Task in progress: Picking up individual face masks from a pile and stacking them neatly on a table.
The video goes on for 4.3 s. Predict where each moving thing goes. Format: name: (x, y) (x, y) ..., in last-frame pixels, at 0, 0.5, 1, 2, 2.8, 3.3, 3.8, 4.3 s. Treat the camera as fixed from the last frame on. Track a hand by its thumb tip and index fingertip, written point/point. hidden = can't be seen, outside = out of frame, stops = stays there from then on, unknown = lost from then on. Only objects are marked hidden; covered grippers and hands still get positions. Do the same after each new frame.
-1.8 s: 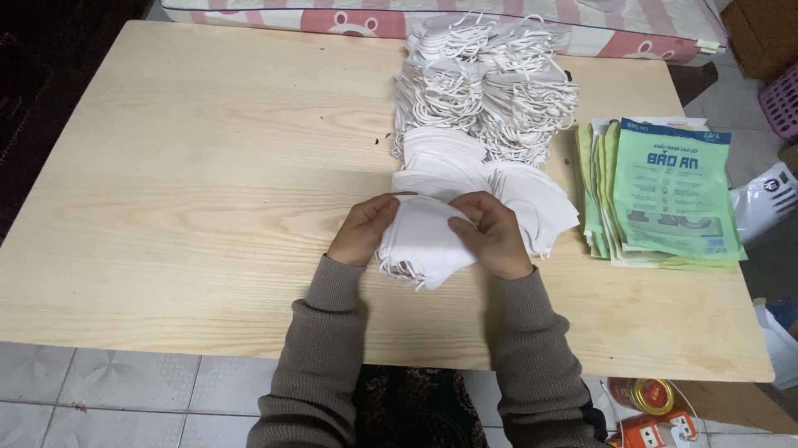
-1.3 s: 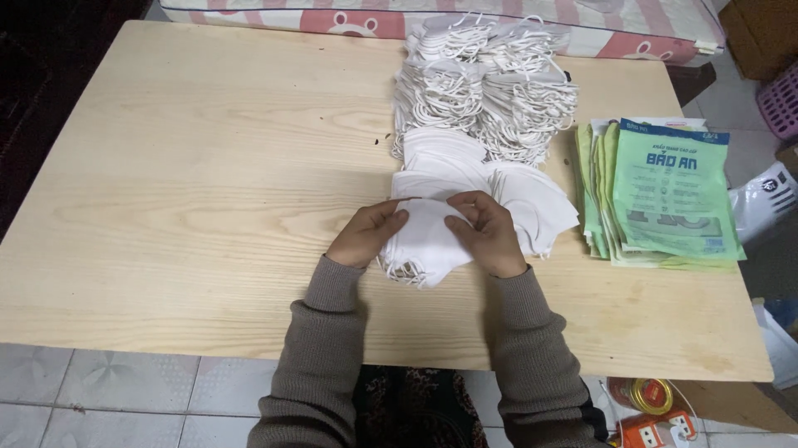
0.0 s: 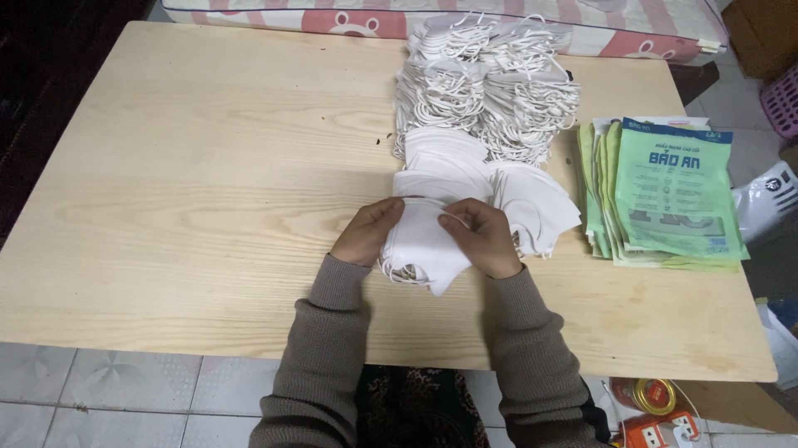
stack of white face masks: (423, 243) (361, 200) (374, 203) (418, 233) (368, 197) (391, 204) (418, 219) (420, 225)
white face mask: hidden hidden hidden hidden (438, 209) (495, 173) (421, 215) (422, 221)
left hand: (404, 204)/(421, 202) (330, 179)/(337, 165) (343, 181)/(347, 165) (402, 207)/(410, 189) (337, 180)/(343, 164) (360, 183)/(361, 167) (382, 188)/(391, 170) (397, 196)/(406, 178)
right hand: (441, 218)/(445, 210) (439, 215)/(455, 184) (454, 205)/(457, 193) (443, 208)/(446, 202) (454, 214)/(469, 180) (526, 183)/(533, 180) (454, 202)/(456, 197) (447, 203)/(449, 200)

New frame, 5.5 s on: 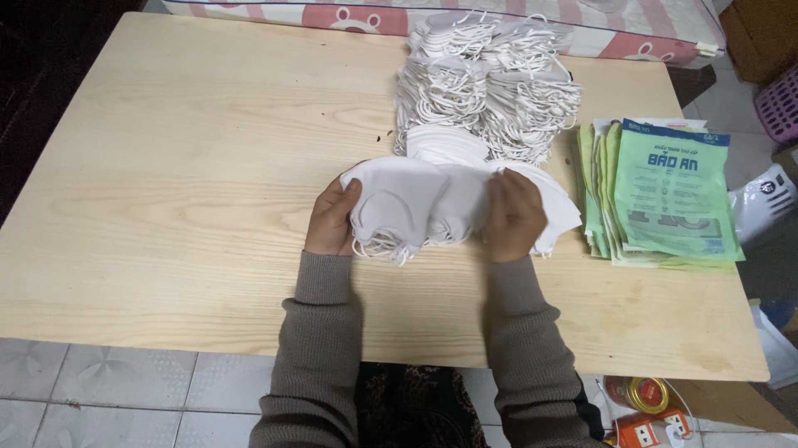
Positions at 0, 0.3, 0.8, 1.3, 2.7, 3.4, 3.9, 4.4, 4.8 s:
stack of white face masks: (391, 205) (403, 211) (420, 220) (422, 224) (429, 254) (442, 324) (436, 284) (437, 281) (435, 303)
white face mask: (464, 199) (504, 187) (422, 217) (423, 220) hidden hidden hidden hidden hidden
left hand: (358, 182)/(364, 165) (379, 189)/(385, 169) (395, 193)/(400, 172) (415, 213)/(409, 178) (393, 265)/(399, 203) (420, 341)/(442, 309) (410, 301)/(423, 270) (452, 322)/(413, 241) (428, 309)/(410, 241)
right hand: (497, 185)/(499, 177) (540, 182)/(541, 181) (461, 196)/(461, 189) (457, 198)/(458, 192) (435, 226)/(435, 205) (447, 278)/(440, 268) (472, 300)/(461, 254) (428, 300)/(453, 251) (435, 306)/(453, 252)

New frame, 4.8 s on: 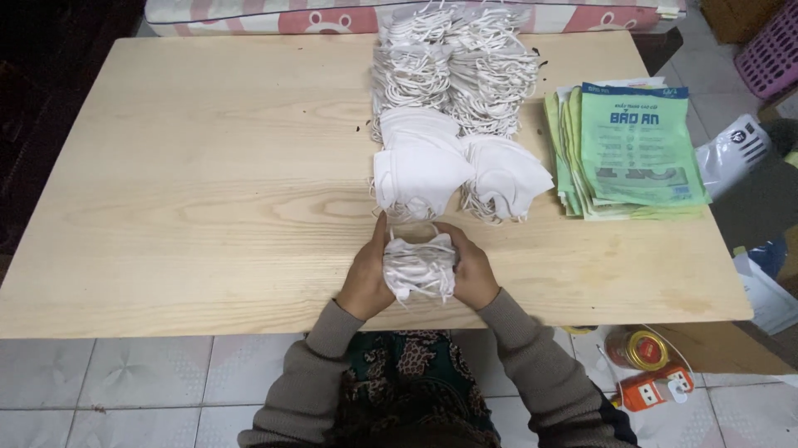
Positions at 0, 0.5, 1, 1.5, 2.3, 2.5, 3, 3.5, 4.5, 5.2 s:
stack of white face masks: (419, 266) (417, 242) (415, 197) (389, 197) (393, 204) (395, 205) stops
left hand: (411, 272)/(388, 209) (413, 256)/(383, 197) (400, 183)/(354, 143) (365, 158)/(386, 176) (367, 158)/(384, 171) stops
right hand: (420, 271)/(433, 219) (425, 254)/(438, 209) (425, 197)/(427, 176) (406, 210)/(402, 183) (408, 200)/(404, 185) (402, 210)/(407, 184) (413, 196)/(411, 171) (406, 209)/(408, 186) (410, 198)/(406, 177) (399, 214)/(403, 178)

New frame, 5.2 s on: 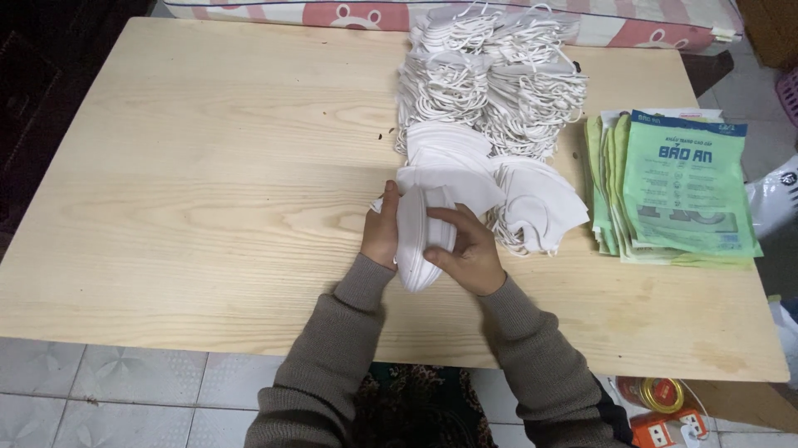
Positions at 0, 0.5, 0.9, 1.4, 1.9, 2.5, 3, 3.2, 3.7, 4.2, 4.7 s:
stack of white face masks: (423, 236) (423, 236) (424, 236) (425, 237) (424, 236) (429, 222) (436, 279) (439, 296) (376, 251) (364, 249) (229, 285)
green and blue Bảo An mask bag: (690, 184) (690, 184) (690, 184) (690, 184) (690, 184) (690, 184) (690, 184) (690, 184) (690, 184) (695, 192) (423, 343)
left hand: (390, 185)/(406, 192) (390, 184)/(405, 192) (390, 185)/(407, 193) (389, 184)/(406, 195) (389, 185)/(405, 195) (379, 221)/(399, 208) (410, 302)/(419, 290) (425, 302)/(427, 272) (383, 273)/(376, 260) (370, 275)/(361, 252) (255, 304)/(239, 298)
right hand: (424, 249)/(432, 210) (433, 236)/(434, 203) (430, 240)/(436, 207) (428, 243)/(433, 206) (439, 232)/(442, 194) (455, 227)/(481, 183) (449, 305)/(462, 242) (443, 310)/(458, 253) (645, 256)/(647, 223) (663, 247)/(667, 246) (392, 280)/(382, 253)

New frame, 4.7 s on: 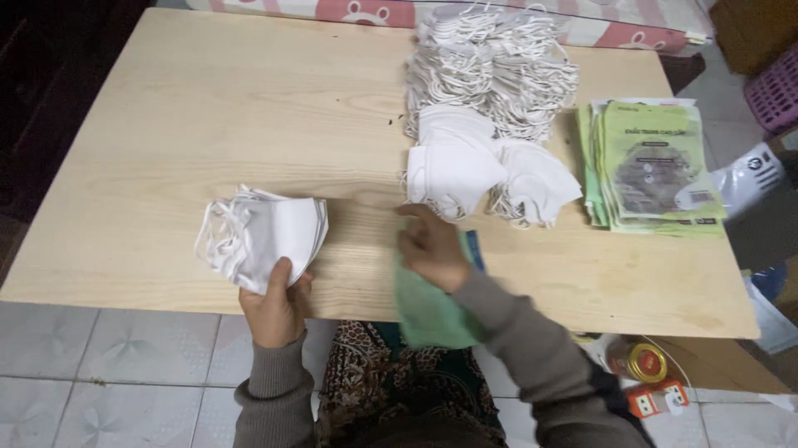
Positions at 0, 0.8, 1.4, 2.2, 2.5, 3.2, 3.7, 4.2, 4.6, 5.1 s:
stack of white face masks: (264, 238) (481, 288) (448, 280) (430, 290) (376, 273) (406, 298) hidden hidden hidden hidden
green and blue Bảo An mask bag: (436, 292) (380, 250) (377, 250) (384, 255) (403, 269) (422, 298) (407, 287) stops
left hand: (288, 255)/(272, 250) (442, 309)/(419, 264) (423, 275)/(416, 255) (422, 278)/(420, 261) (446, 296)/(443, 278) (393, 298)/(392, 276) (386, 329)/(415, 310) (428, 322)/(408, 274) (384, 295)/(369, 260) (387, 348)/(391, 341)
right hand: (407, 239)/(398, 215) (476, 283)/(467, 263) (450, 277)/(446, 251) (411, 279)/(408, 267) (406, 281)/(402, 267) (417, 278)/(410, 255) (461, 259)/(450, 244) (408, 285)/(393, 264) (446, 290)/(435, 272) (451, 295)/(440, 271)

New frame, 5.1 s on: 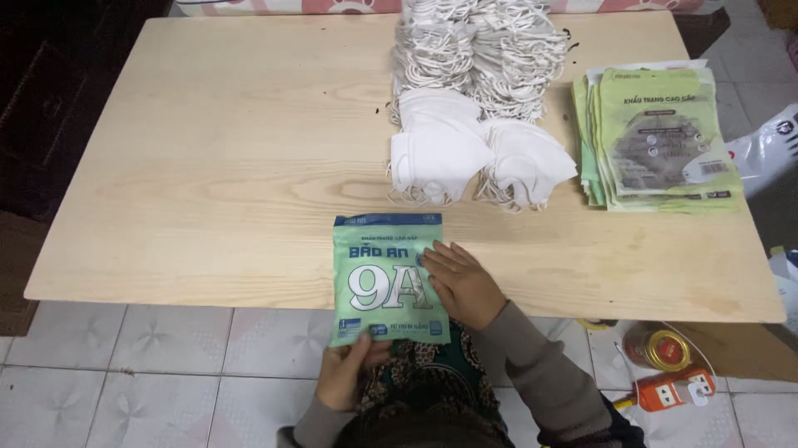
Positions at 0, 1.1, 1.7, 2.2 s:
green and blue Bảo An mask bag: (390, 280) (403, 290) (399, 287) (280, 204)
left hand: (366, 339)/(375, 332) (406, 292)/(394, 264) (416, 366)/(417, 304) (296, 267)/(277, 221)
right hand: (431, 285)/(420, 261) (406, 272)/(394, 264) (430, 268)/(421, 252) (465, 245)/(458, 238)

